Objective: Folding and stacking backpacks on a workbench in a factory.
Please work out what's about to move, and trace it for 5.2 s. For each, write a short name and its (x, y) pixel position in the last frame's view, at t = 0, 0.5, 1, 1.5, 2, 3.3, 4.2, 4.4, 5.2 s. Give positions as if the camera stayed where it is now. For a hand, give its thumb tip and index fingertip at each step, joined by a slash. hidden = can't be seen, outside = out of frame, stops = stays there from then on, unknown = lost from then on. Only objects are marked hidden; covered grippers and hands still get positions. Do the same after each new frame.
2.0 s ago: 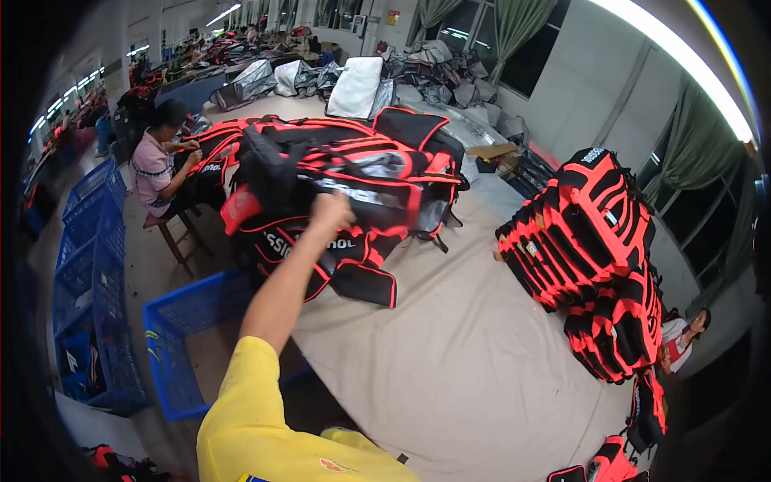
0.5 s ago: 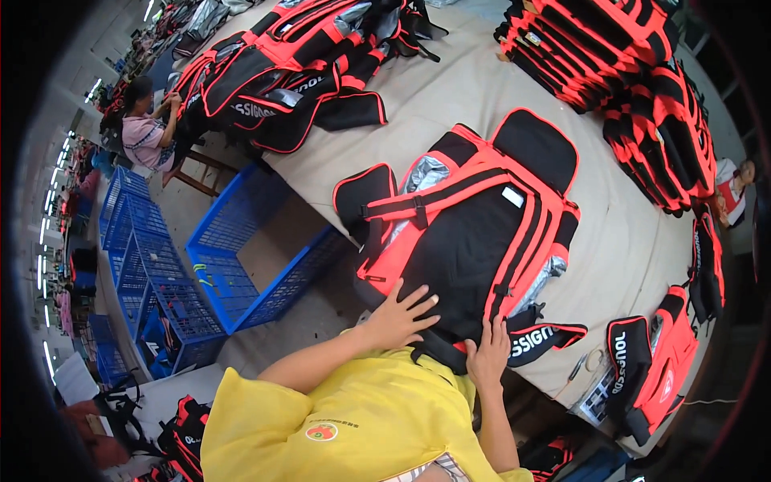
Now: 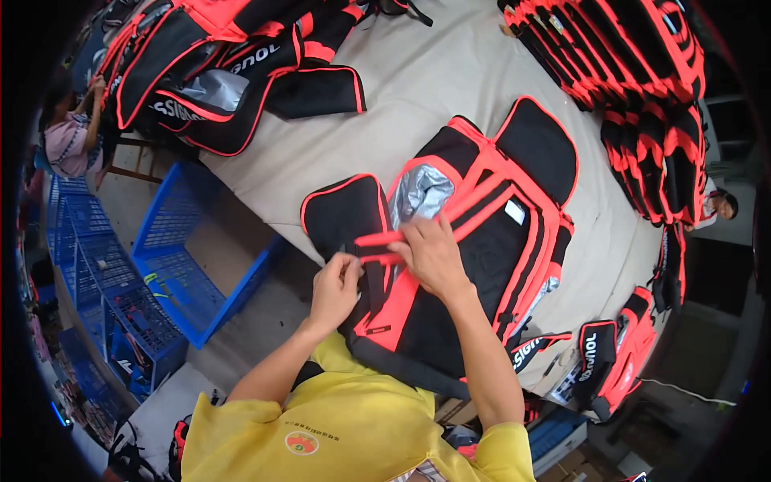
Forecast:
red and black backpack: (455, 265) (452, 243) (450, 242) (443, 245) (444, 235) (465, 254) (469, 254) (471, 259) (478, 244)
left hand: (357, 263)/(357, 266) (410, 270)/(375, 253) (283, 299)/(288, 309) (288, 307)/(293, 316) (370, 228)/(374, 197) (419, 347)/(424, 318) (366, 351)/(368, 324) (421, 304)/(445, 256) (452, 201)/(455, 171)
right hand: (400, 244)/(409, 229) (436, 267)/(441, 258) (393, 295)/(406, 282) (391, 294)/(403, 282) (399, 275)/(403, 259) (457, 283)/(466, 295) (480, 275)/(494, 257) (451, 265)/(474, 245) (517, 184)/(521, 188)

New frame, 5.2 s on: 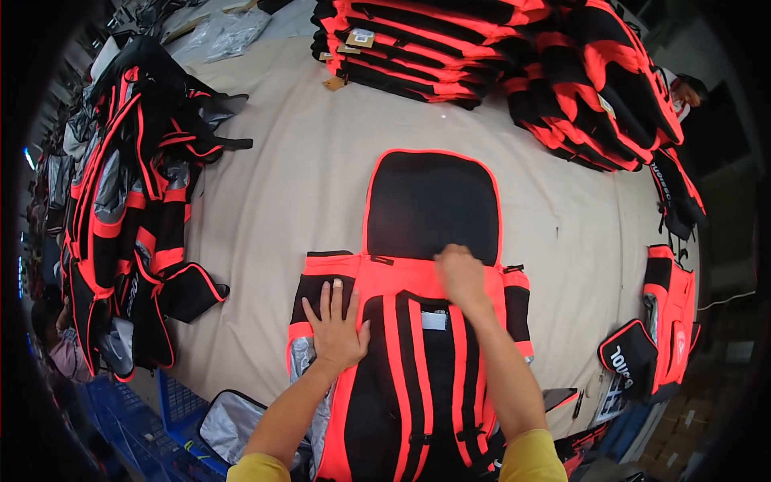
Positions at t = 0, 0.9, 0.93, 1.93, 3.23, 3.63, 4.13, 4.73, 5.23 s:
red and black backpack: (416, 355) (416, 355) (416, 355) (418, 363) (401, 379) (408, 375) (421, 400) (418, 377) (414, 379)
left hand: (365, 324)/(352, 292) (363, 325)/(352, 291) (365, 324)/(355, 290) (349, 313)/(349, 280) (356, 303)/(350, 269) (369, 324)/(353, 297) (373, 391)/(343, 345) (346, 316)/(382, 320) (344, 317)/(382, 322)
right hand: (434, 260)/(443, 261) (424, 243)/(431, 232) (435, 230)/(441, 222) (479, 352)/(480, 353) (508, 289)/(501, 285) (455, 424)/(489, 397) (519, 351)/(539, 330) (510, 343)/(472, 334) (509, 342)/(470, 335)

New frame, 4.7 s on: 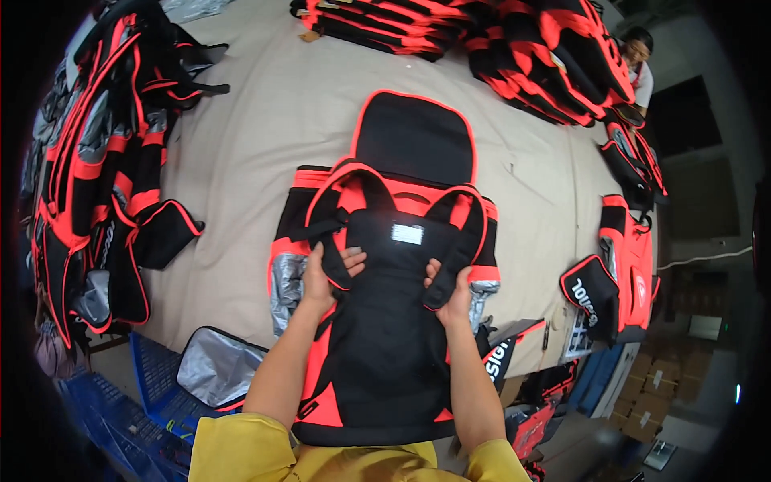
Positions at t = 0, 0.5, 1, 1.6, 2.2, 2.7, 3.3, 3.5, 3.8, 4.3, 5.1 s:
red and black backpack: (388, 301) (385, 303) (384, 299) (380, 303) (386, 308) (386, 320) (385, 330) (389, 332) (414, 340) (406, 349) (428, 354)
left hand: (317, 241)/(350, 247) (315, 242)/(350, 247) (317, 241)/(351, 246) (319, 240)/(350, 243) (316, 258)/(356, 267) (397, 364)/(405, 351) (471, 251)/(459, 248) (466, 238)/(455, 234) (497, 231)/(485, 228) (463, 228)/(440, 220) (388, 299)/(358, 264)
right hand: (473, 266)/(436, 260) (472, 264)/(434, 260) (473, 265)/(435, 260) (471, 260)/(432, 267) (473, 287)/(434, 288) (411, 355)/(426, 317) (362, 437)/(364, 410) (359, 436)/(362, 408) (355, 434)/(358, 403) (425, 458)/(431, 446) (467, 424)/(464, 416)

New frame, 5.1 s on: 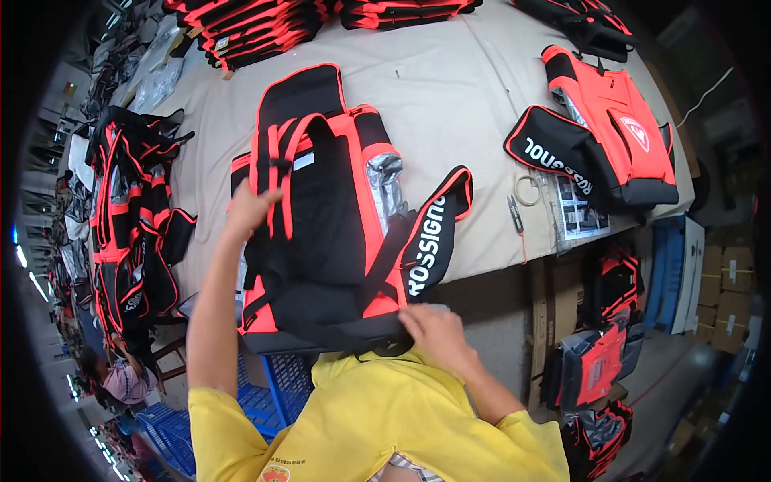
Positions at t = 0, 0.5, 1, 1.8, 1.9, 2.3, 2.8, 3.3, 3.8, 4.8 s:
red and black backpack: (323, 235) (325, 227) (325, 222) (319, 232) (313, 233) (294, 241) (248, 271) (264, 260) (252, 266) (318, 224)
left hand: (275, 195)/(253, 180) (335, 256)/(333, 262) (311, 260)/(323, 270) (268, 301)/(264, 289) (261, 316)/(260, 301) (294, 313)/(299, 293) (213, 241)/(227, 235) (297, 305)/(284, 264) (274, 284)/(263, 256) (245, 282)/(229, 275)
right hand: (404, 320)/(404, 312) (401, 278)/(407, 264) (401, 314)/(406, 309) (365, 289)/(366, 284) (354, 291)/(361, 282) (327, 268)/(324, 265) (386, 269)/(397, 216) (327, 270)/(310, 240) (342, 253)/(330, 220) (411, 252)/(433, 237)

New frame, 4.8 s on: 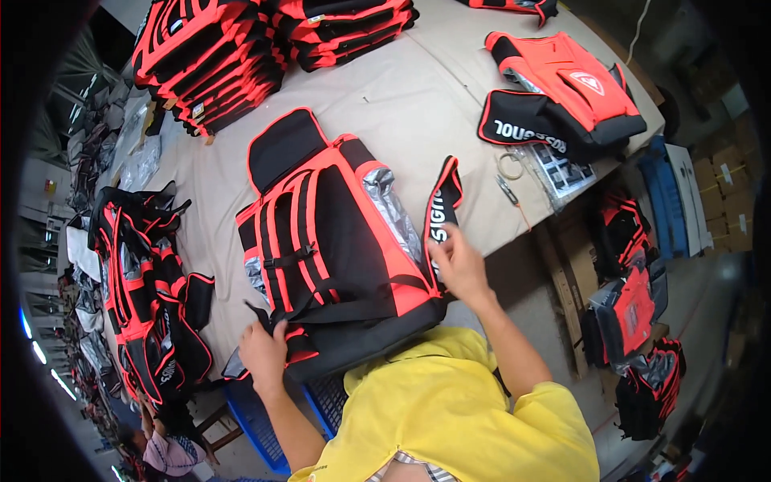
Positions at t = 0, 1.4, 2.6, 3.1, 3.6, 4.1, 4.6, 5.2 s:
red and black backpack: (337, 247) (344, 237) (344, 238) (345, 236) (332, 247) (343, 235) (322, 233) (207, 230)
left hand: (281, 321)/(264, 318) (392, 281)/(392, 276) (395, 247)/(383, 262) (370, 241)/(372, 248) (368, 359)/(341, 336) (320, 262)/(290, 262) (298, 216)/(288, 210) (251, 302)/(280, 300)
right hand: (427, 248)/(441, 230) (494, 286)/(513, 265) (447, 278)/(460, 273) (468, 269)/(476, 259) (488, 282)/(491, 276) (423, 319)/(414, 308) (374, 284)/(374, 277) (257, 269)/(208, 232)

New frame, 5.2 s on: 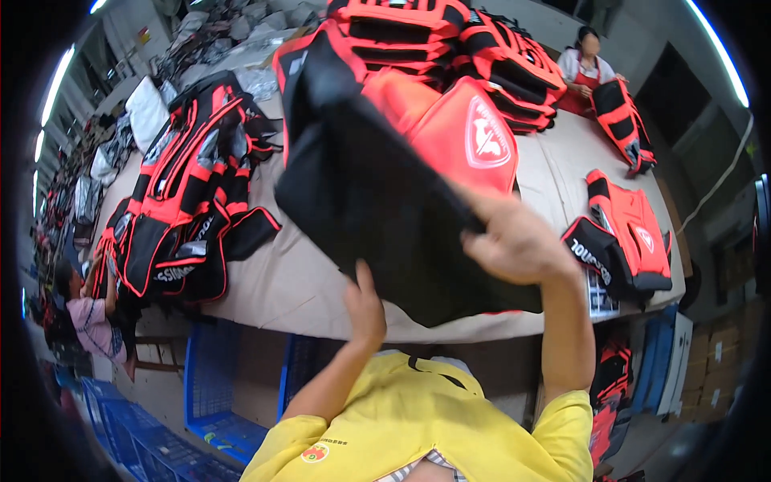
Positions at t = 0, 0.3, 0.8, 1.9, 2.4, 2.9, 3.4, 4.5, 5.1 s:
red and black backpack: (404, 181) (407, 239) (414, 240) (421, 255) (418, 255) (427, 255) (423, 256) (397, 259) (410, 256)
black thread snips: (563, 297) (563, 297) (563, 297) (563, 297) (563, 297) (563, 297) (571, 310) (402, 380) (473, 378)
left hand: (368, 264)/(387, 278) (374, 340)/(369, 339) (382, 324)/(359, 290) (383, 339)/(375, 330) (380, 368)/(381, 345) (384, 383)/(380, 382) (383, 379)/(383, 380) (392, 375)/(395, 378) (386, 373)/(392, 376)
right hand: (480, 243)/(447, 187) (424, 325)/(399, 305) (446, 327)/(465, 296) (465, 360)/(446, 337) (469, 359)/(445, 340) (477, 352)/(463, 334) (564, 295)/(565, 297) (403, 382)/(402, 379) (461, 379)/(461, 378)

